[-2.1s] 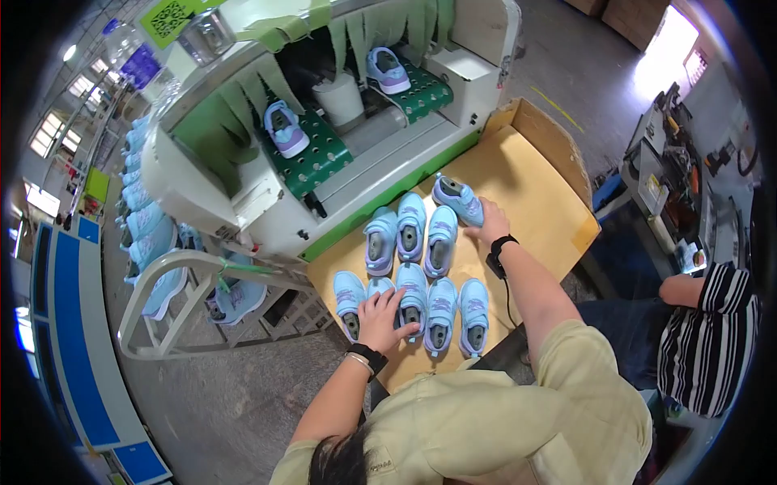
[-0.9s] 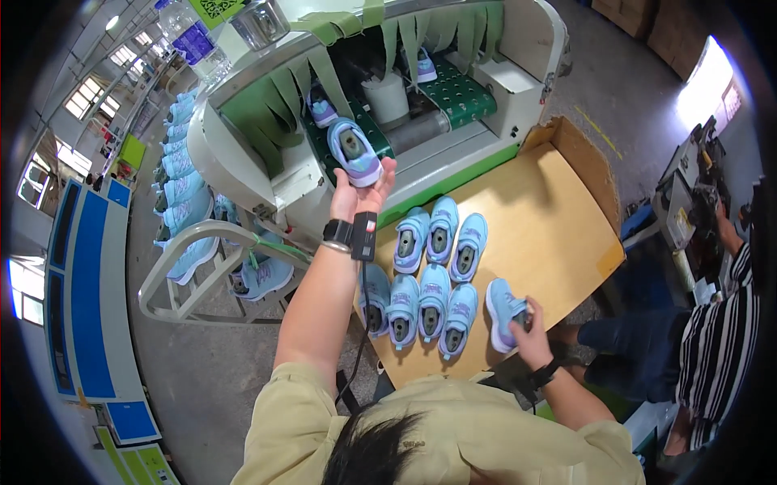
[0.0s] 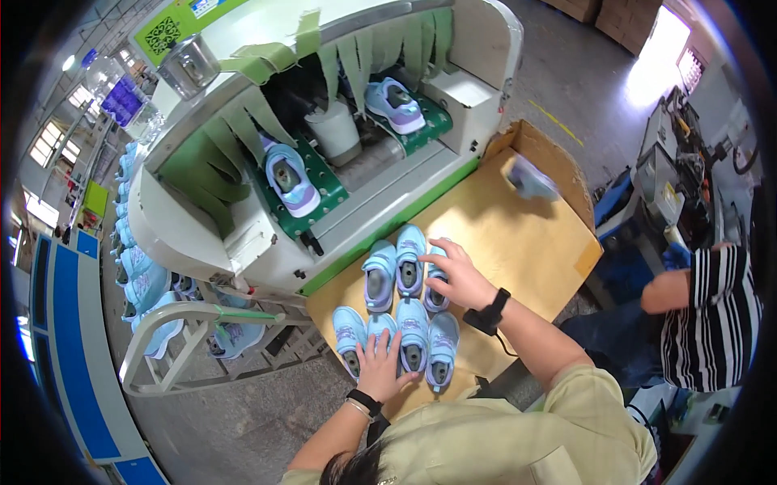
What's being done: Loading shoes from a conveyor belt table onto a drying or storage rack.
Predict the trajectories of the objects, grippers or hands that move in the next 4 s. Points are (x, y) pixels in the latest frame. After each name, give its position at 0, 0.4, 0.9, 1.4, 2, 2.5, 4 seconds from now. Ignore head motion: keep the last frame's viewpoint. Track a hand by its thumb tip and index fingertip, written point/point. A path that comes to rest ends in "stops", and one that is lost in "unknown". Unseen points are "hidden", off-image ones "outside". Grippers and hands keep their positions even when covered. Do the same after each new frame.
light blue sneaker: (532, 179) (532, 179) (507, 240) (390, 331) (273, 217) (259, 196) (259, 196)
light blue sneaker: (437, 276) (437, 276) (437, 276) (441, 279) (450, 207) (368, 110) (368, 110)
left hand: (416, 375)/(398, 334) (416, 374)/(395, 332) (418, 374)/(398, 331) (361, 299)/(410, 296) (286, 228)/(325, 210) (427, 362)/(411, 329) (430, 369)/(411, 332)
right hand: (431, 283)/(422, 257) (502, 210)/(524, 185) (527, 230)/(534, 217) (432, 279)/(444, 248) (471, 220)/(495, 182) (419, 178)/(424, 133) (431, 234)/(435, 204)

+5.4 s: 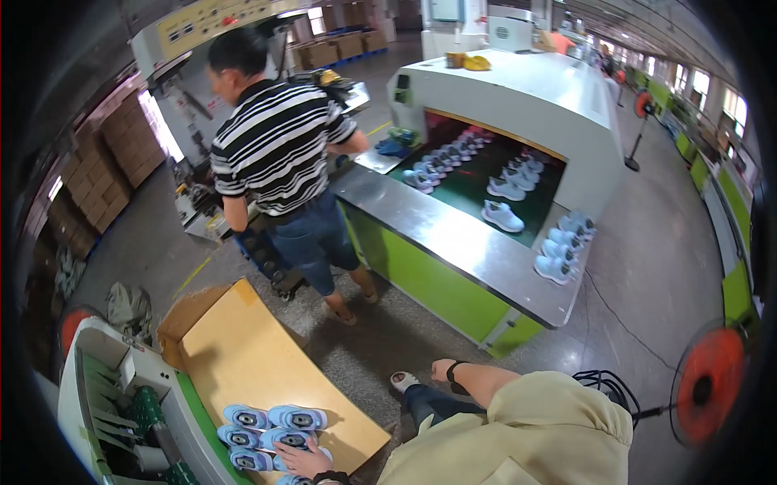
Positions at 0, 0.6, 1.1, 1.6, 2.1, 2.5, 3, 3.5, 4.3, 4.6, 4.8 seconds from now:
left hand: (309, 440)/(273, 444) (312, 441)/(281, 445) (392, 457)/(360, 449) outside outside outside outside outside outside outside outside
right hand: (433, 382)/(436, 379) (489, 385)/(492, 383) (512, 374)/(513, 374) (498, 382)/(496, 379) (444, 405)/(443, 404) (442, 459)/(442, 457) (427, 467)/(425, 464) outside outside outside outside

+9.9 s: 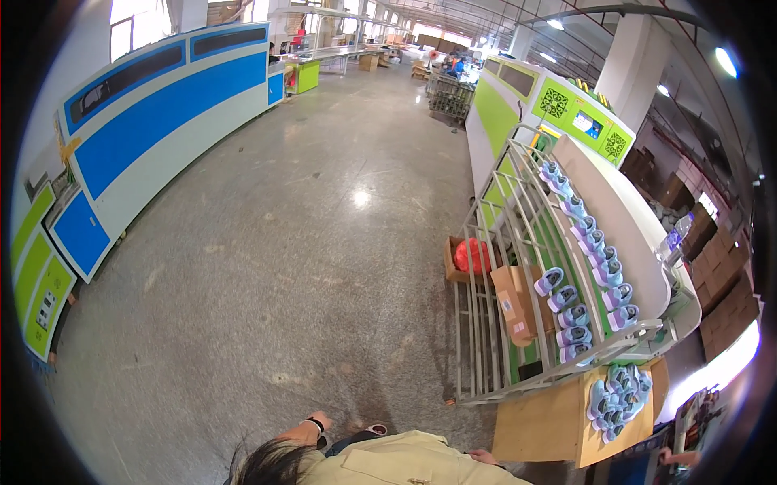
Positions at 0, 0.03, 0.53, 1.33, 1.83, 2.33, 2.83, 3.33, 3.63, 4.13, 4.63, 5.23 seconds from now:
light blue sneaker: hidden hidden hidden hidden (626, 393) (626, 393) (626, 393) (626, 393) (626, 393) (626, 393) (632, 395) (680, 322)
light blue sneaker: hidden hidden hidden hidden (633, 409) (633, 409) (633, 409) (633, 409) (632, 412) (656, 379) (660, 318) (674, 321)
left hand: (332, 421)/(326, 423) (331, 420)/(326, 422) (358, 408)/(351, 407) (402, 416)/(395, 410) (464, 437)/(460, 431) (493, 425)/(488, 419) (599, 412)/(607, 398) (595, 413)/(598, 401) (597, 409)/(598, 392) (643, 397)/(643, 375) (643, 326)/(636, 307) (605, 406)/(607, 391)
right hand: (464, 457)/(467, 454) (464, 457)/(468, 453) outside outside outside outside outside (629, 412)/(632, 404) (615, 420)/(634, 414) (635, 415)/(640, 395) (627, 401)/(633, 392) (652, 342)/(663, 334)

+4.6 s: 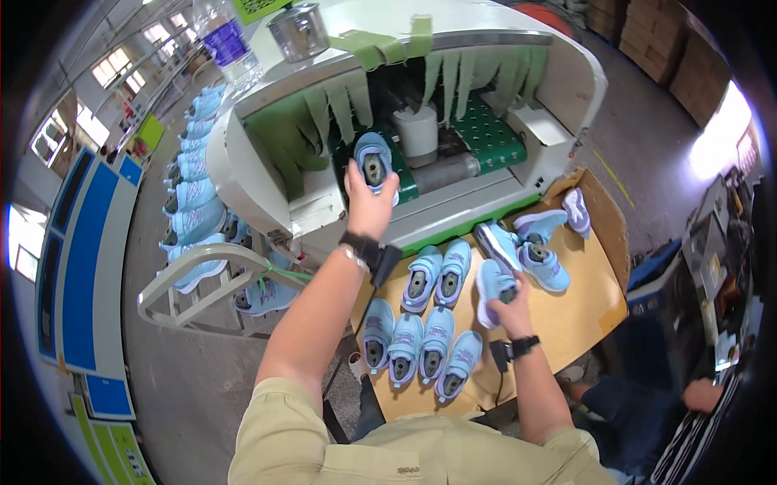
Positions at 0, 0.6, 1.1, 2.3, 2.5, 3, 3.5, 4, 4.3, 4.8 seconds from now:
light blue sneaker: (494, 291) (487, 118) (487, 118) (487, 118) (487, 118) (487, 118) hidden hidden hidden hidden
light blue sneaker: (373, 161) (398, 147) (398, 147) (398, 147) (398, 147) hidden hidden hidden hidden hidden
light blue sneaker: (543, 266) (543, 266) (543, 266) (543, 266) (543, 266) (551, 303) (502, 126) (470, 123) stops
light blue sneaker: hidden hidden hidden (518, 228) (518, 223) (446, 219) (383, 177) (388, 164) stops
light blue sneaker: (495, 242) (495, 242) (495, 242) (495, 242) (495, 242) (495, 242) (495, 242) (495, 242) (495, 248) (529, 332)
left hand: (393, 180)/(350, 160) (375, 354)/(366, 328) (398, 368)/(397, 346) (399, 367)/(398, 347) (404, 342)/(400, 315) (392, 210)/(431, 206) (362, 192)/(402, 196) (362, 320)/(384, 317) (382, 341)/(401, 339) (363, 359)/(379, 355)
right hand: (492, 302)/(515, 273) (492, 175)/(514, 146) (539, 337)/(549, 327) (499, 224)/(520, 237) (489, 227)/(516, 227) (534, 319)/(561, 304) (504, 157)/(530, 122) (464, 312)/(466, 289) (501, 276)/(516, 260) (548, 328)/(559, 315)

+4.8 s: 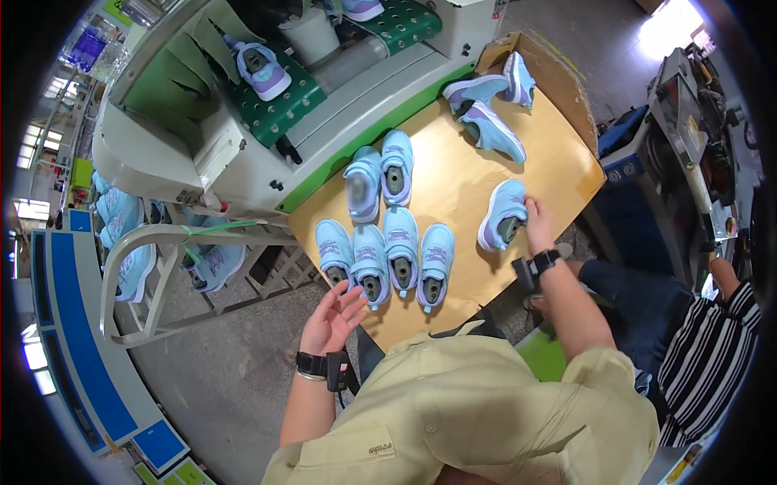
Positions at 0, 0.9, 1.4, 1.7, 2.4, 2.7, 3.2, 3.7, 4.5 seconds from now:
light blue sneaker: (503, 215) (287, 121) (280, 107) (278, 97) (254, 72) (254, 72) (254, 72) (254, 72) hidden
light blue sneaker: (435, 266) (436, 253) (461, 118) (386, 14) (366, 2) (366, 2) (366, 2) (366, 2) hidden
light blue sneaker: (492, 130) (492, 130) (484, 174) (479, 197) (465, 256) (424, 307) (329, 194) (276, 99) (262, 62)
light blue sneaker: (396, 167) (396, 167) (396, 167) (396, 167) (396, 167) (396, 167) (406, 163) (436, 79) outside
light blue sneaker: hidden hidden hidden hidden (495, 130) (495, 130) (495, 130) (495, 130) (466, 202)
left hand: (330, 293)/(347, 283) (250, 125)/(305, 109) (267, 134)/(300, 123) (260, 128)/(297, 119) (368, 250)/(373, 227) (404, 282)/(416, 289) (303, 215)/(360, 194) (272, 133)/(302, 116) (271, 149)/(301, 145)
right hand: (523, 206)/(531, 191) (433, 289)/(435, 244) (463, 149)/(497, 109) (393, 37)/outside (479, 263)/(470, 236) (447, 283)/(422, 255) (397, 182)/(416, 150) (462, 103)/(475, 72) (461, 159)/(462, 176)

